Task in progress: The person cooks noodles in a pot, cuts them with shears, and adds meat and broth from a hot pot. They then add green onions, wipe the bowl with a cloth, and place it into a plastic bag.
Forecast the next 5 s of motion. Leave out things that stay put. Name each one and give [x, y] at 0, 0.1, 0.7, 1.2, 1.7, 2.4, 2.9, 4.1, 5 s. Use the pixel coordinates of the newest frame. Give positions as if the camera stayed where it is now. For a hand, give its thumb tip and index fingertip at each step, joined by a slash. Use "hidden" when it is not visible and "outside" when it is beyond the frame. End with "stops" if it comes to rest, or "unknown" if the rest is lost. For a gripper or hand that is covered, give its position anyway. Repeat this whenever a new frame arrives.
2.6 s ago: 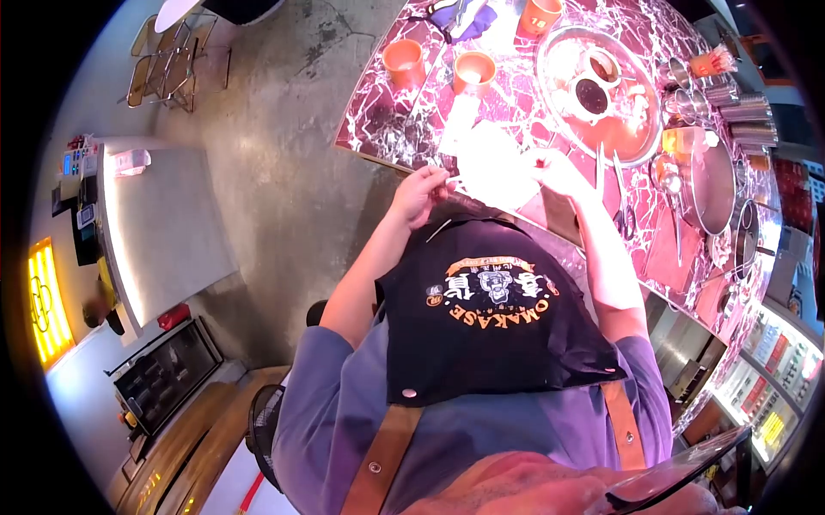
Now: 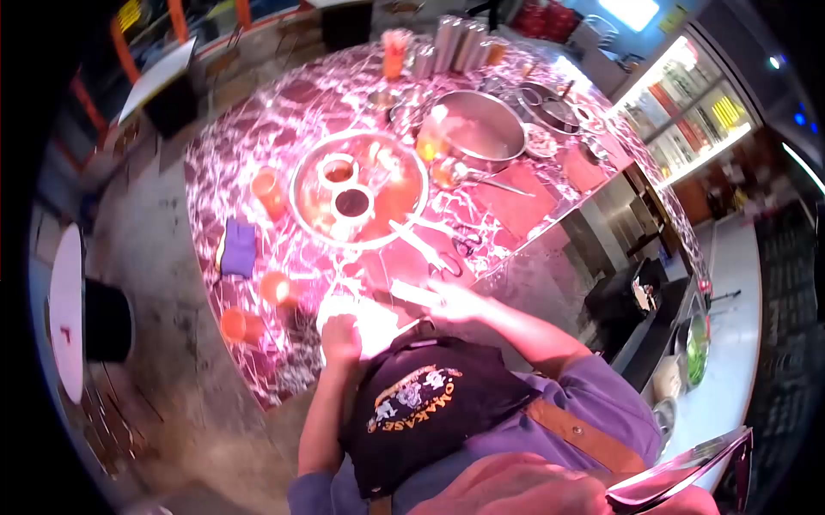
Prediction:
white plastic bag with takeaway bowl: [362, 323] [360, 327] [355, 323] [348, 327] [348, 329] [203, 237] [223, 179] [221, 186] [221, 186]
long stapler: [416, 295] [426, 308] [382, 309] [362, 311] [386, 297] [323, 305] stops
orange cup: [240, 326] [240, 326] [240, 326] [240, 326] [240, 326] [240, 326] [240, 326] [240, 326] [257, 257]
left hand: [351, 329]/[352, 317] [348, 326]/[348, 311] [348, 322]/[341, 320] [320, 327]/[319, 323] [324, 344]/[321, 343] [160, 192]/[161, 187] [193, 169]/[197, 171] [309, 435]/[310, 435] [253, 260]/[251, 255]
right hand: [424, 310]/[409, 291] [437, 324]/[431, 302] [404, 320]/[397, 299] [388, 315]/[378, 296] [399, 309]/[392, 294] [343, 308]/[345, 298] [383, 292]/[391, 293] [399, 266]/[400, 261] [428, 405]/[434, 398]

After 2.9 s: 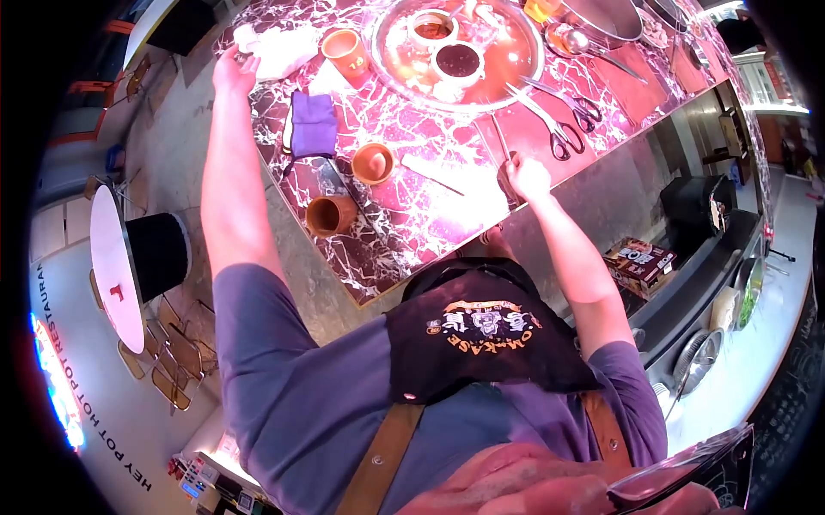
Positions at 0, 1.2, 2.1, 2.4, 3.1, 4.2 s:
orange cup: [330, 215] [330, 215] [347, 128] [370, 117] [354, 76] [354, 76]
left hand: [238, 47]/[243, 49] [411, 323]/[412, 323] [345, 132]/[338, 127] [372, 143]/[367, 127] [422, 337]/[427, 330] [315, 450]/[317, 442]
right hand: [510, 162]/[518, 164] [531, 134]/[530, 129] [540, 287]/[547, 280] [524, 317]/[530, 310] [509, 345]/[508, 343] [385, 368]/[386, 366]

